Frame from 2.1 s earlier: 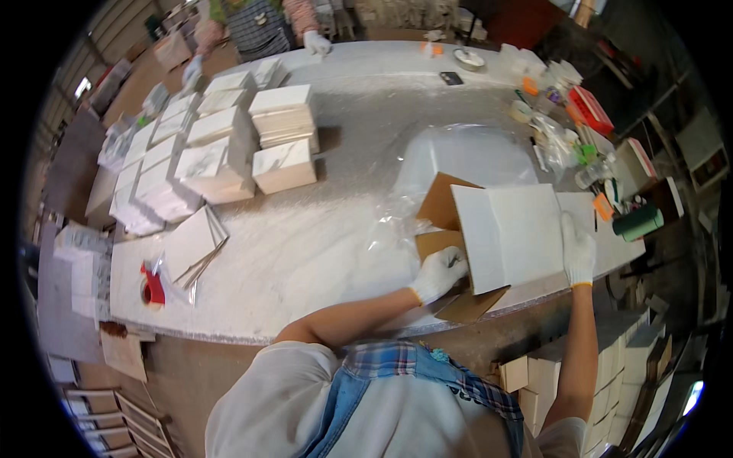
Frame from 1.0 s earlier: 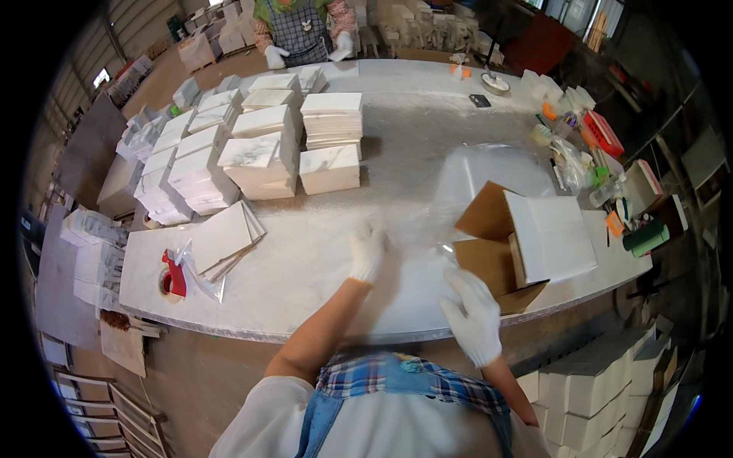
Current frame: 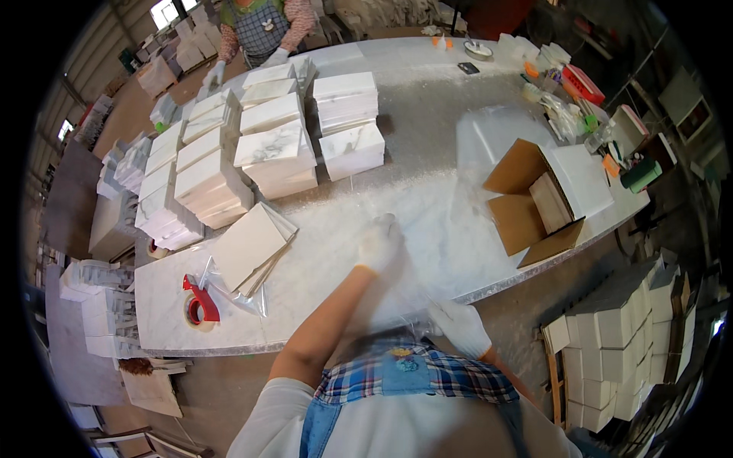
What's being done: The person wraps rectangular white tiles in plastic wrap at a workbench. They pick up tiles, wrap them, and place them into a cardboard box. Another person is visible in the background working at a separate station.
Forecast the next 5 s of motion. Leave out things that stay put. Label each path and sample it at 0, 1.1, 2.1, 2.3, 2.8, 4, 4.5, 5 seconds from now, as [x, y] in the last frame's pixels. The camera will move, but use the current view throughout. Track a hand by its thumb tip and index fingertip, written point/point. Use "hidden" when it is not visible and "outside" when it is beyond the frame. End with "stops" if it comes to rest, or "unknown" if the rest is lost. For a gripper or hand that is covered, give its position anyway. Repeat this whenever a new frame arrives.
clear plastic wrap sheet: [410, 281] [395, 263] [394, 263] [397, 254] [391, 252] [386, 244] stops
white marble tile: [350, 140] [350, 140] [350, 140] [350, 140] [350, 140] [361, 141] [361, 134] [393, 237]
left hand: [396, 226]/[392, 225] [417, 274]/[410, 260] [380, 219]/[368, 193] [385, 215]/[383, 208] [355, 206]/[353, 207] [360, 158]/[353, 132] [361, 151]/[351, 128] [396, 257]/[391, 223]
right hand: [431, 312]/[433, 317] [443, 334]/[451, 335] [395, 212]/[400, 211] [404, 199]/[404, 195] [401, 201]/[400, 190] [397, 202]/[395, 191] stops

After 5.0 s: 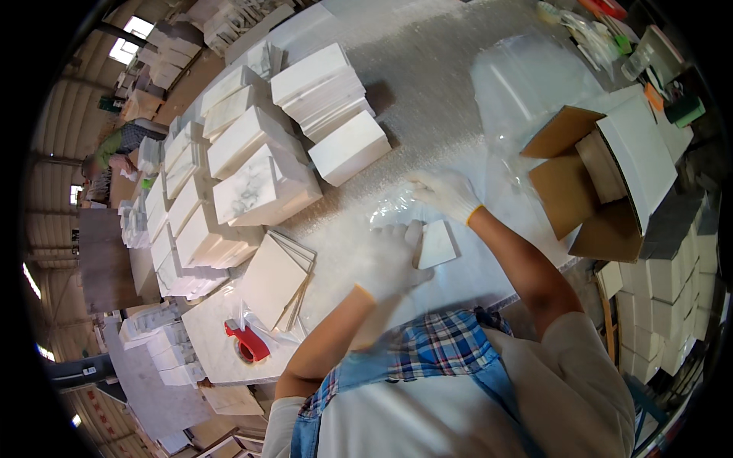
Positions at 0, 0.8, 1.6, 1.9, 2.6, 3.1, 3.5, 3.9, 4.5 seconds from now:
clear plastic wrap sheet: [415, 235] [416, 232] [430, 273] [427, 274] [424, 270] [420, 268] [429, 282] [443, 284] [447, 290]
white marble tile: [347, 142] [347, 142] [347, 142] [347, 142] [349, 140] [350, 134] [400, 224] [420, 251] [425, 252]
left hand: [427, 268]/[414, 229] [433, 267]/[418, 226] [392, 273]/[396, 266] [395, 280]/[392, 281] [369, 161]/[348, 135] [367, 151]/[337, 122] [416, 246]/[388, 207] [433, 271]/[413, 228] [435, 268]/[413, 225]
right hand: [414, 191]/[409, 179] [417, 192]/[412, 178] [454, 252]/[441, 251] [455, 255]/[441, 257] [457, 274]/[445, 261] [456, 273]/[446, 263] [456, 273]/[447, 264] [466, 285]/[459, 269] [477, 330]/[488, 315]

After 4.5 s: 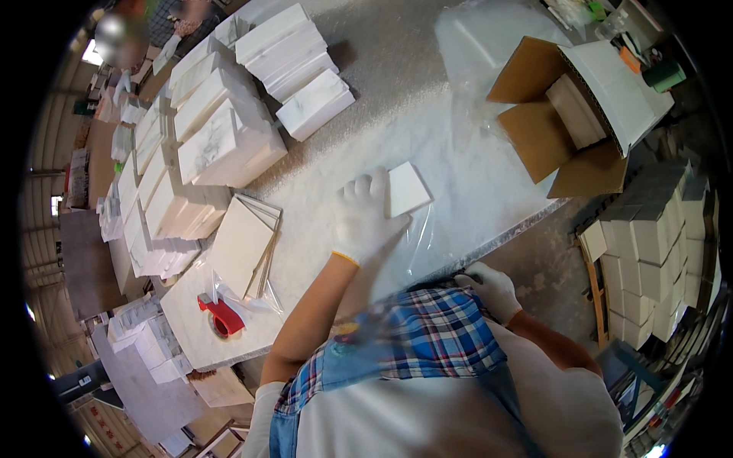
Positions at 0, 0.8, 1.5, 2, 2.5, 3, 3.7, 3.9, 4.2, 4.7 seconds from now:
clear plastic wrap sheet: [421, 243] [412, 263] [362, 171] [373, 170] [368, 180] [364, 180] [369, 184] [371, 187] [380, 196] [364, 176]
white marble tile: [392, 195] [376, 217] [376, 217] [376, 217] [376, 217] [376, 217] [376, 217] [376, 217] [376, 217] hidden
white marble tile: [313, 101] [313, 101] [313, 101] [313, 101] [313, 101] [313, 101] [318, 100] [316, 97] [322, 114] [394, 227]
left hand: [405, 215]/[379, 171] [385, 262]/[390, 243] [345, 190]/[348, 193] [347, 186]/[355, 189] [354, 214]/[362, 216] [349, 204]/[352, 208] [327, 123]/[306, 94] [326, 121]/[304, 91] [342, 143]/[312, 107] [414, 250]/[388, 204]
right hand: [456, 283]/[467, 268] [452, 289]/[444, 290] [413, 127]/[387, 122] [397, 167]/[403, 136] [404, 193]/[406, 158] [392, 168]/[383, 142] [390, 172]/[382, 154] [390, 172]/[382, 156] [393, 172]/[383, 157] [387, 169]/[379, 146]

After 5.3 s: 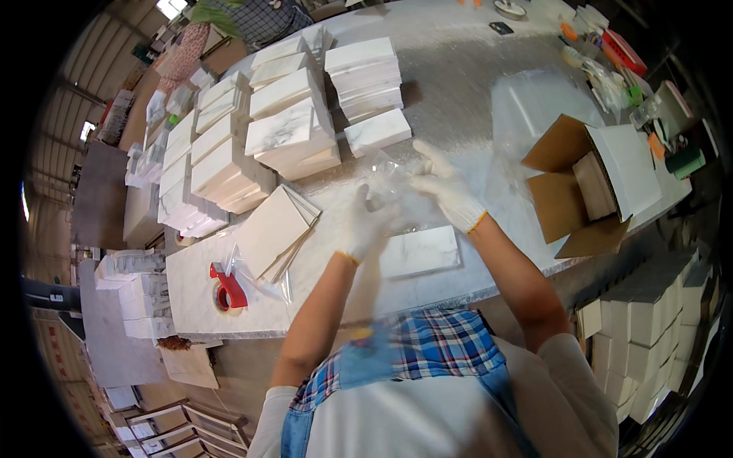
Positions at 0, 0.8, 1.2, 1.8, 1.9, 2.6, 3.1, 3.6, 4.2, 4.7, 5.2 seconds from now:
clear plastic wrap sheet: [395, 195] [429, 283] [424, 285] [426, 268] [426, 269] [415, 279] [421, 277] [432, 284] [416, 289] [417, 203] [415, 213]
white marble tile: [377, 128] [377, 128] [377, 128] [377, 128] [377, 128] [376, 131] [413, 206] [422, 249] stops
left hand: [401, 204]/[381, 187] [389, 314]/[390, 303] [408, 332]/[406, 331] [397, 301]/[408, 292] [388, 212]/[387, 203] [373, 152]/[368, 121] [416, 233]/[407, 189] [422, 274]/[415, 224] [371, 283]/[380, 242] [397, 208]/[396, 207] [390, 203]/[385, 212]
right hand: [414, 181]/[414, 145] [480, 309]/[461, 258] [451, 336]/[438, 327] [447, 319]/[438, 317] [445, 324]/[437, 318] [437, 334]/[431, 323] [437, 325]/[432, 317] [447, 322]/[436, 318] [468, 295]/[453, 290] [432, 167]/[423, 164] [432, 182]/[436, 186]

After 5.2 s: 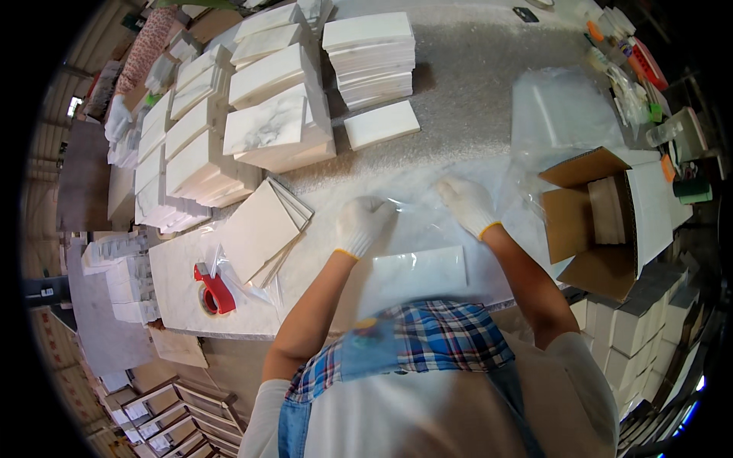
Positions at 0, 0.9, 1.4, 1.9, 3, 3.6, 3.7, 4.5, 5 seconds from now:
clear plastic wrap sheet: [418, 218] [410, 217] [406, 224] [408, 197] [418, 230] [421, 293] [425, 293] [429, 281] [429, 271]
white marble tile: [381, 125] [381, 125] [384, 124] [414, 244] [422, 275] stops
left hand: [391, 205]/[384, 213] [384, 166]/[374, 153] [386, 144]/[377, 111] [424, 276]/[409, 220] [387, 240]/[390, 230] [394, 305]/[381, 278] [402, 299]/[389, 269] [401, 289]/[405, 248] [408, 300]/[412, 258]
right hand: [440, 186]/[442, 187] [430, 202]/[431, 176] [428, 205]/[426, 182] [429, 191]/[426, 176] [459, 233]/[451, 209] [468, 301]/[458, 299] [468, 301]/[458, 299] [461, 292]/[457, 287] [483, 284]/[486, 267]

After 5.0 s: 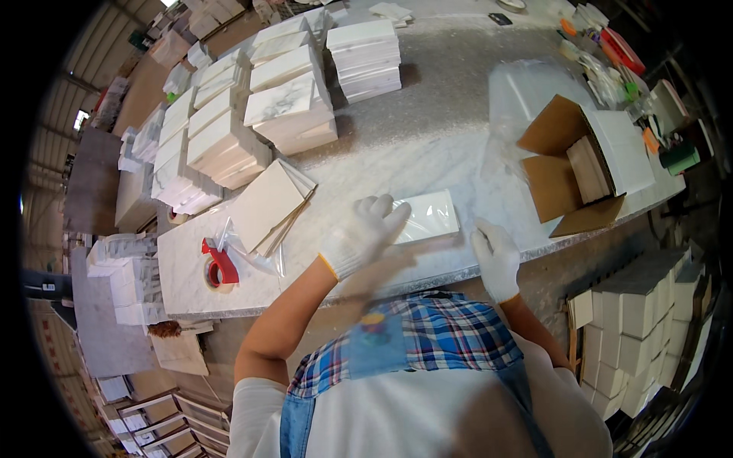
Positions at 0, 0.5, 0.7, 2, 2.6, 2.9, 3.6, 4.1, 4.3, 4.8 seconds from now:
clear plastic wrap sheet: [421, 220] [413, 219] [416, 230] [420, 241] [424, 235] [391, 234] [347, 251] [352, 248] [380, 252] [412, 236]
white marble tile: hidden [414, 234] [418, 247] [418, 264] [430, 259] [388, 261] [356, 275] [361, 272] [389, 279] [421, 263]
white marble tile: hidden [414, 228] [418, 240] [419, 253] [431, 248] [387, 248] [352, 263] [357, 260] [385, 266] [417, 249]
white marble tile: hidden [413, 224] [417, 234] [420, 241] [433, 237] [387, 234] [347, 251] [352, 248] [380, 252] [412, 236]
white marble tile: hidden [413, 220] [416, 227] [421, 228] [434, 225] [385, 221] [342, 237] [346, 236] [374, 240] [408, 223]
white marble tile: [416, 218] [411, 215] [412, 220] [420, 215] [427, 210] [379, 207] [331, 226] [334, 226] [363, 229] [403, 210]
left hand: [404, 252]/[405, 207] [396, 218]/[393, 219] [401, 235]/[398, 220] [402, 276]/[380, 206] [429, 262]/[433, 209] [390, 269]/[367, 202] [357, 279]/[338, 232] [368, 283]/[342, 230] [391, 279]/[372, 228] [415, 264]/[390, 211]
right hand: [475, 235]/[476, 220] [431, 201]/[443, 188] [433, 220]/[446, 197] [432, 273]/[466, 208] [435, 265]/[461, 204] [402, 261]/[398, 194] [363, 284]/[363, 204] [361, 287]/[361, 204] [385, 290]/[387, 200] [417, 268]/[417, 195]

